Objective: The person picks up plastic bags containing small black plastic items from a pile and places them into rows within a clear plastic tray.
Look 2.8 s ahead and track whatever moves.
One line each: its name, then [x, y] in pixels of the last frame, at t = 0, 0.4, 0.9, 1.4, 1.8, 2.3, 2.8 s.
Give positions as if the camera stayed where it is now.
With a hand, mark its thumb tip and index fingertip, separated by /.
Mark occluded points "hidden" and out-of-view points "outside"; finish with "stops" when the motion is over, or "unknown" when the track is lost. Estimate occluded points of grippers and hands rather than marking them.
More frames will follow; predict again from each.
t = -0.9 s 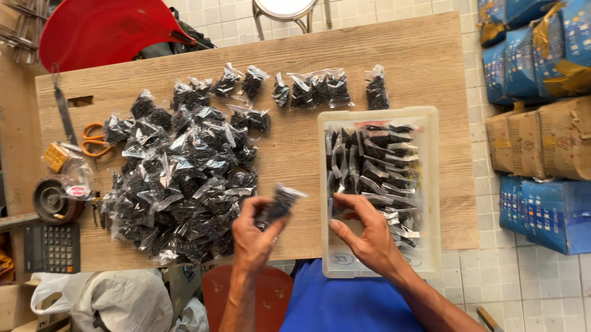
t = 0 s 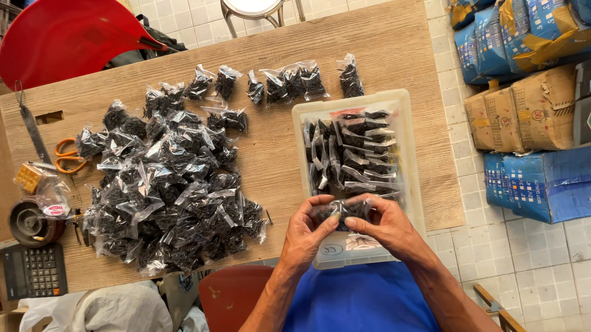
small clear bag of black plastic parts: [341, 213] [350, 203] [334, 193] stops
left hand: [338, 217]/[331, 197] [326, 211]/[308, 191] [301, 205]/[290, 193] [302, 206]/[291, 195] [318, 204]/[308, 195] [315, 204]/[305, 195] [212, 205]/[195, 205]
right hand: [346, 221]/[342, 207] [345, 210]/[358, 208] [321, 207]/[332, 195] [315, 209]/[332, 186] [323, 211]/[329, 188] [318, 209]/[327, 182] [322, 215]/[335, 187]

